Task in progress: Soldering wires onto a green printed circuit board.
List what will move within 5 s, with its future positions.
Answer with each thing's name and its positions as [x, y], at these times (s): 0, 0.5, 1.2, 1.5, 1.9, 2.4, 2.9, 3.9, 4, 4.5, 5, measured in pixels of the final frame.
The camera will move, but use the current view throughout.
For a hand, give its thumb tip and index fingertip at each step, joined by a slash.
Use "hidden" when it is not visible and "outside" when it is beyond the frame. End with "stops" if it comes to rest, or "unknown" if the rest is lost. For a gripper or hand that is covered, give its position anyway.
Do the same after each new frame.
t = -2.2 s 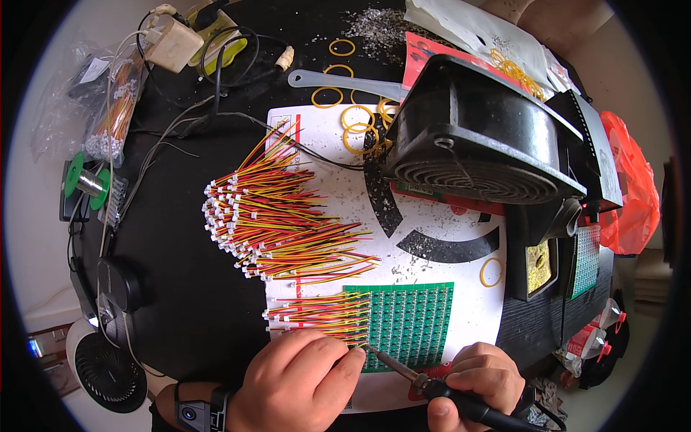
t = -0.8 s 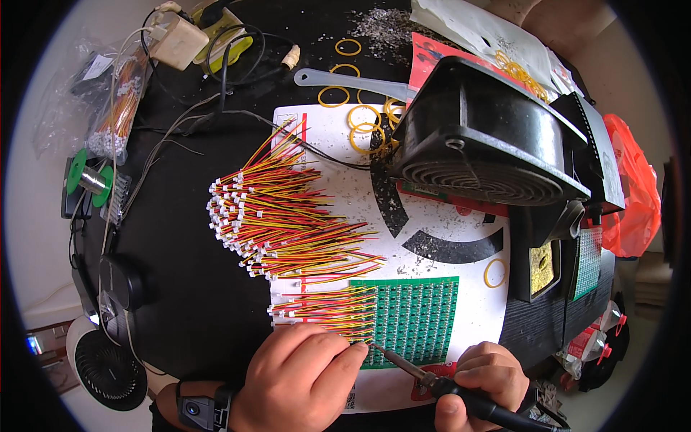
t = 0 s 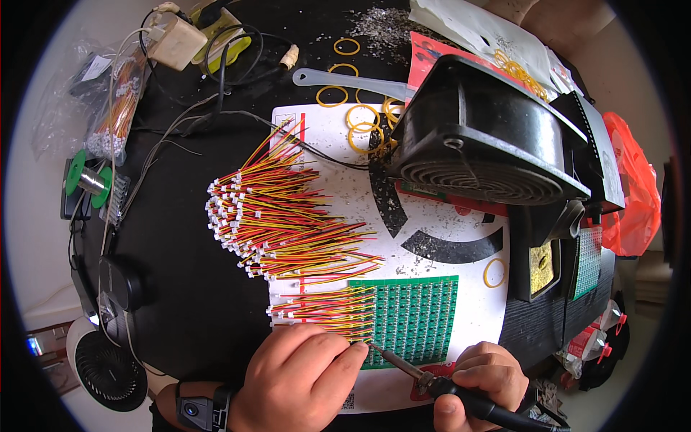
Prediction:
black-handled soldering iron: [462, 396] [468, 397] [469, 397] [477, 398] [482, 400] [483, 399] [481, 400] [479, 399] [480, 400] [478, 397] [472, 399]
red, yellow and black wire lead with white connector: hidden hidden hidden hidden hidden [277, 311] [317, 344] [327, 368] [337, 371] [359, 347] [359, 347]
left hand: [348, 362]/[357, 351] [348, 362]/[358, 350] [351, 365]/[358, 347] [338, 356]/[350, 346] [271, 282]/[271, 276] [272, 333]/[259, 333] [309, 349]/[324, 338] [328, 361]/[329, 354] [337, 362]/[339, 356] [355, 362]/[370, 353] [354, 366]/[366, 353]
right hand: [439, 395]/[462, 380] [445, 400]/[476, 373] [451, 402]/[478, 376] [474, 395]/[494, 373] [465, 400]/[488, 375] [463, 400]/[487, 376] [463, 402]/[485, 377] [457, 400]/[484, 375] [459, 401]/[486, 377] [453, 401]/[481, 376] [450, 399]/[474, 380]

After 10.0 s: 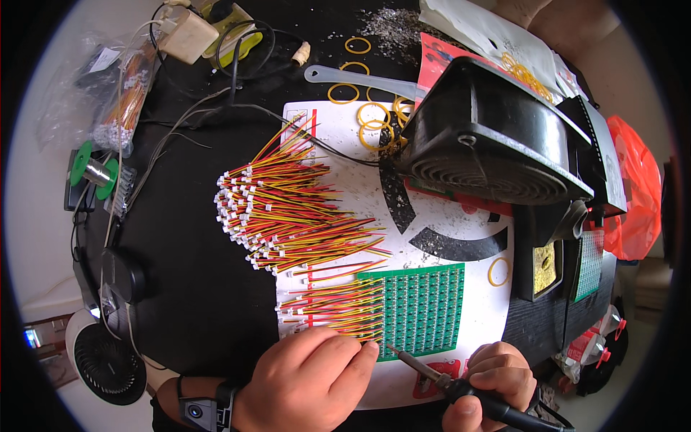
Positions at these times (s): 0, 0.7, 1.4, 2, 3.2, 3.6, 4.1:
red, yellow and black wire lead with white connector: [364, 341] [333, 359] [333, 359] hidden hidden hidden hidden
red, yellow and black wire lead with white connector: hidden [286, 273] [309, 374] [371, 381] [366, 350] [365, 345] [368, 344]
left hand: [360, 364]/[367, 350] [274, 282]/[268, 277] [302, 350]/[306, 342] [351, 362]/[367, 362] [357, 368]/[374, 355] [356, 362]/[374, 349] [358, 362]/[374, 349]

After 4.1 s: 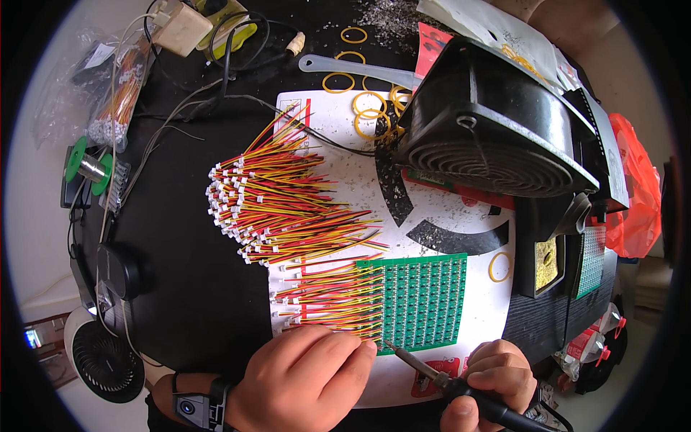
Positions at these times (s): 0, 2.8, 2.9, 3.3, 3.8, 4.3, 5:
red, yellow and black wire lead with white connector: [365, 340] [360, 347] [361, 348] [362, 342] [327, 358] stops
red, yellow and black wire lead with white connector: hidden hidden hidden hidden hidden [312, 258] [249, 341]
left hand: [354, 359]/[370, 346] [358, 366]/[364, 356] [358, 366]/[364, 356] [358, 361]/[365, 347] [271, 293]/[282, 280] [271, 280]/[281, 266] [211, 298]/[187, 295]
right hand: [452, 400]/[478, 379] [437, 406]/[465, 386] [434, 407]/[464, 387] [461, 406]/[482, 385] [466, 404]/[486, 383] stops

